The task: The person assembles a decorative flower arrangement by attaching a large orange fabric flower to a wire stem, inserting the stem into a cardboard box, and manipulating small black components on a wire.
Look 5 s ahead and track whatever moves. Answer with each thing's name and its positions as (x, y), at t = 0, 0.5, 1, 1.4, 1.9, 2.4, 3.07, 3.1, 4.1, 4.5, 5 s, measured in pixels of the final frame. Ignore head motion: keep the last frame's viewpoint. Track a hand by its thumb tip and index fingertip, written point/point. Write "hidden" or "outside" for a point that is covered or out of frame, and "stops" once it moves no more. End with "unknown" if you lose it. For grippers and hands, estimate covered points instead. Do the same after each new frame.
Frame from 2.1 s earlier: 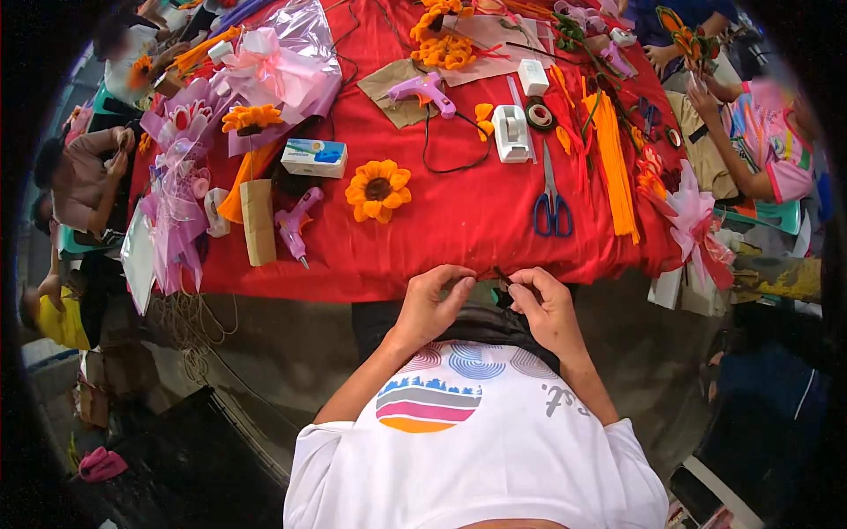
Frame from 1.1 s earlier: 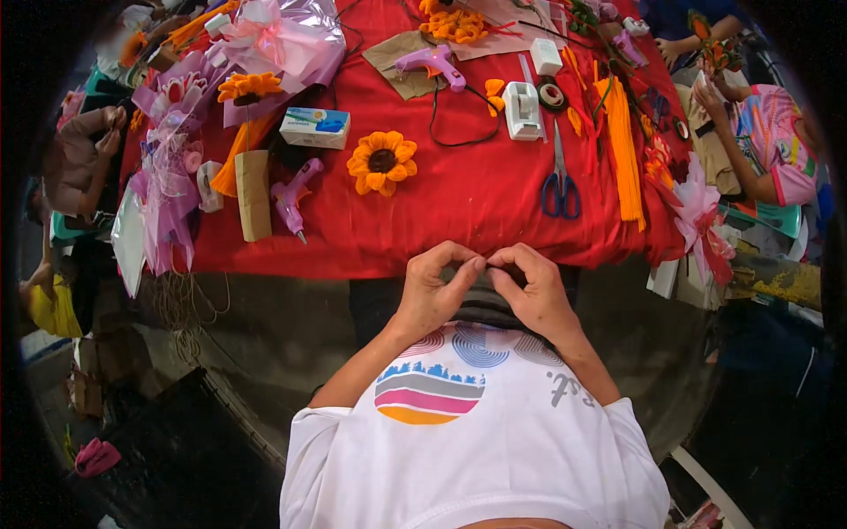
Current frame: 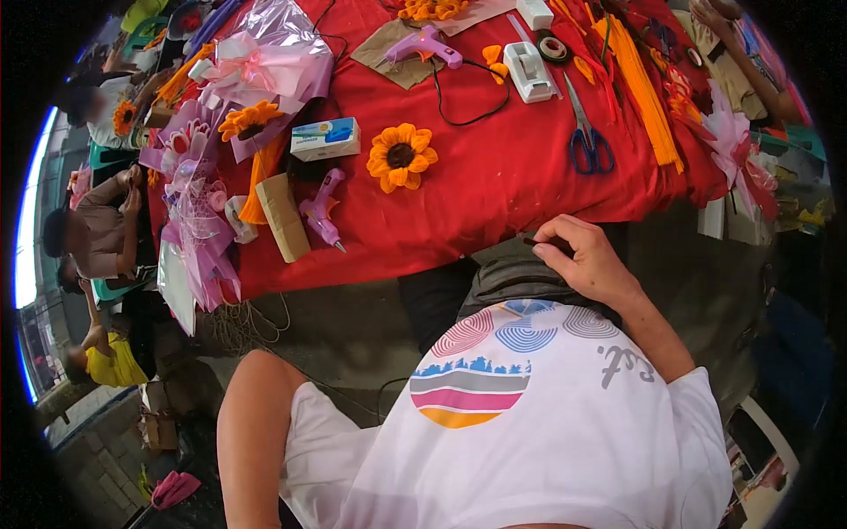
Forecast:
dark brown pipe cleaner: (532, 242) (532, 252) (538, 257) (536, 258) (537, 257) (536, 253) (532, 239) (533, 240) (520, 212) (531, 226) (511, 263)
left hand: outside outside outside outside outside outside outside outside (525, 240)/(531, 202) (519, 236)/(517, 232) (497, 273)/(498, 264)
right hand: (541, 249)/(544, 243) (542, 260)/(545, 251) (546, 268)/(550, 260) (546, 268)/(548, 258) (546, 266)/(548, 256) (547, 262)/(548, 252) (542, 247)/(543, 237) (541, 247)/(542, 238) (528, 229)/(529, 216) (559, 226)/(557, 212) (528, 270)/(530, 257)

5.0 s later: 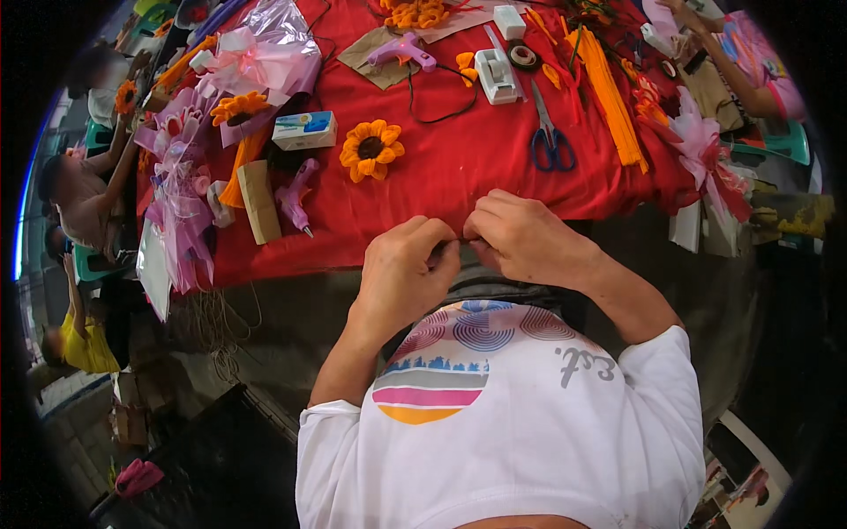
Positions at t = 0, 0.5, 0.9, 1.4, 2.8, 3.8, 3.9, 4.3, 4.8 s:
dark brown pipe cleaner: (462, 241) (457, 221) (451, 206) (454, 210) (457, 197) (453, 174) (453, 170) (449, 168) (459, 209)
left hand: (448, 249)/(449, 240) (442, 229)/(440, 228) (436, 210)/(436, 212) (441, 213)/(441, 216) (443, 202)/(441, 204) (441, 183)/(441, 187) (443, 179)/(444, 181) (442, 175)/(444, 175) (452, 213)/(449, 211)
right hand: (480, 250)/(481, 236) (473, 229)/(479, 225) (464, 210)/(462, 214) (470, 217)/(470, 216) (467, 186)/(463, 183) (461, 177)/(458, 179) (462, 169)/(459, 174) (462, 169)/(460, 174) (471, 210)/(471, 205)

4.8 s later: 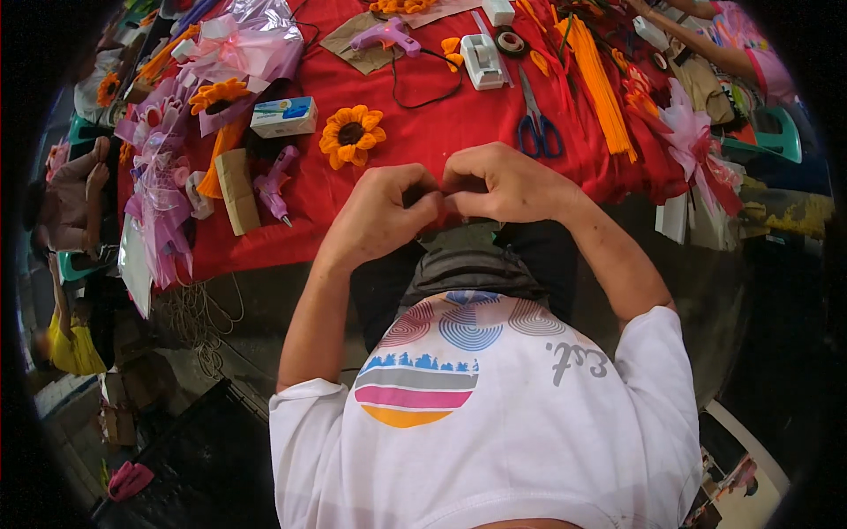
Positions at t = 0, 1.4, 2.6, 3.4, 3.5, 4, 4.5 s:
dark brown pipe cleaner: (443, 194) (440, 167) (444, 140) (450, 181) (451, 185) (445, 156) (446, 147)
left hand: (435, 199)/(433, 197) (423, 173)/(415, 176) (440, 148)/(440, 147) (453, 192)/(445, 188) (453, 194)/(445, 188) (438, 164)/(434, 165) (445, 155)/(445, 159)
right hand: (455, 196)/(455, 191) (451, 173)/(451, 175) (453, 142)/(453, 139) (468, 182)/(464, 175) (471, 190)/(465, 183) (454, 165)/(451, 167) (458, 149)/(453, 150)

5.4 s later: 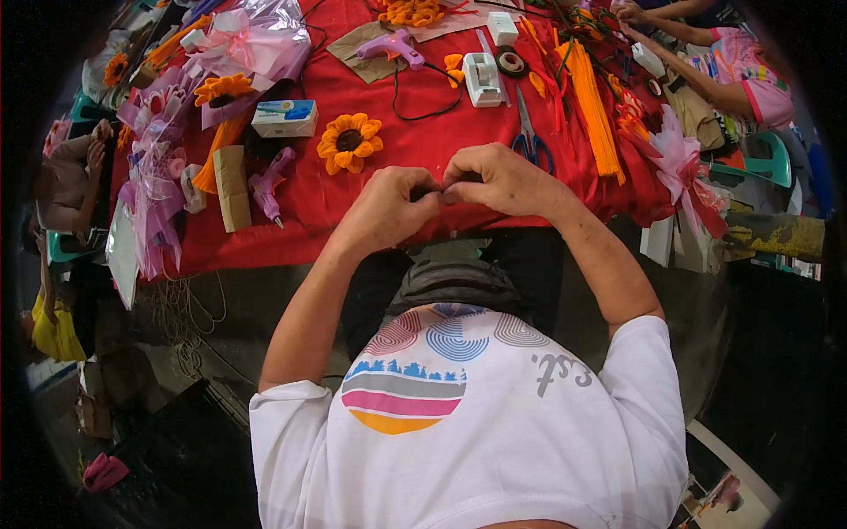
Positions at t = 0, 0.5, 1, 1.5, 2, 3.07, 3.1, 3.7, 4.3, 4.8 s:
dark brown pipe cleaner: (439, 190) (435, 179) (438, 188) (442, 175) (442, 159) (441, 198) (441, 197) (436, 183) (429, 164) (428, 165)
left hand: (433, 202)/(434, 197) (437, 192)/(433, 188) (433, 202)/(431, 192) (431, 177)/(422, 180) (432, 166)/(427, 171) (433, 194)/(424, 194) (433, 194)/(425, 195) (426, 176)/(415, 183) (416, 161)/(424, 167) (421, 174)/(427, 175)
right hand: (452, 197)/(451, 186) (449, 176)/(443, 180) (454, 194)/(451, 188) (450, 183)/(446, 180) (450, 160)/(448, 162) (450, 195)/(446, 188) (449, 196)/(445, 190) (444, 185)/(443, 183) (435, 159)/(434, 162) (435, 162)/(436, 167)

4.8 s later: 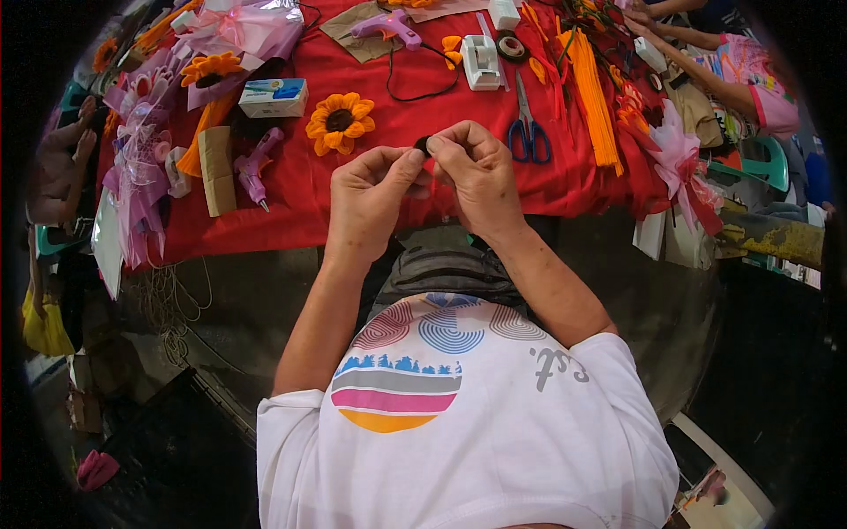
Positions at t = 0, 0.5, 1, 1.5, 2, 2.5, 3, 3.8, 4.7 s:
dark brown pipe cleaner: (423, 145) (423, 178) (431, 177) (433, 158) (433, 145) (428, 178) (433, 174) (437, 150) (437, 176)
left hand: (416, 155)/(422, 156) (411, 177)/(410, 182) (412, 177)/(409, 181) (418, 161)/(414, 166) (422, 149)/(427, 149) (417, 178)/(414, 177) (414, 176)/(410, 179) (422, 155)/(424, 159) (427, 177)/(424, 176)
right hand: (432, 143)/(432, 148) (438, 163)/(432, 162) (439, 181)/(439, 180) (440, 159)/(440, 160) (442, 143)/(442, 148) (440, 169)/(435, 165) (440, 184)/(442, 180) (446, 148)/(441, 154) (447, 179)/(446, 174)

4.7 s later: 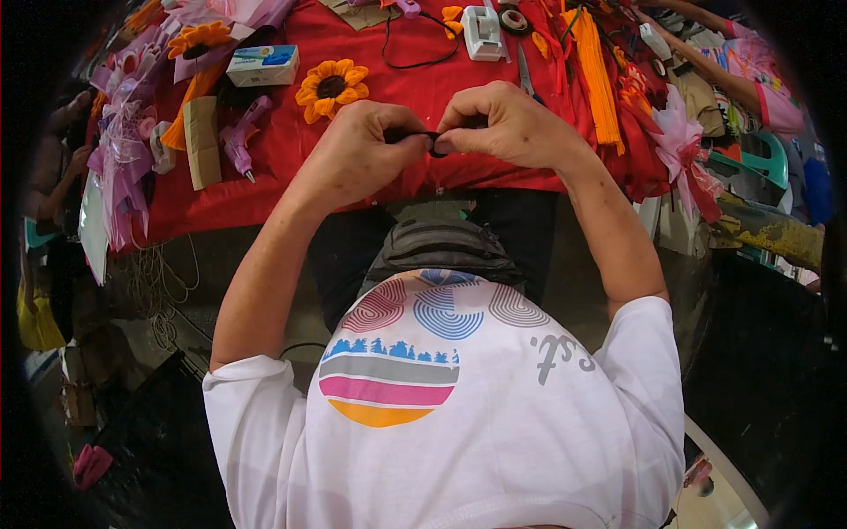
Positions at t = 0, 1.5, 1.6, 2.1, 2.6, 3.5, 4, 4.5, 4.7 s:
dark brown pipe cleaner: (434, 143) (431, 124) (430, 127) (435, 165) (430, 165) (393, 121) stops
left hand: (424, 143)/(420, 143) (422, 130)/(424, 128) (424, 132)/(424, 133) (425, 167)/(423, 165) (416, 160)/(417, 163) (390, 132)/(382, 114) (391, 138)/(385, 123) (399, 157)/(399, 134) (400, 156)/(398, 133)
right hand: (445, 145)/(444, 141) (447, 120)/(441, 125) (442, 130)/(440, 134) (442, 174)/(441, 169) (436, 168)/(437, 169) (400, 125)/(402, 118) stops

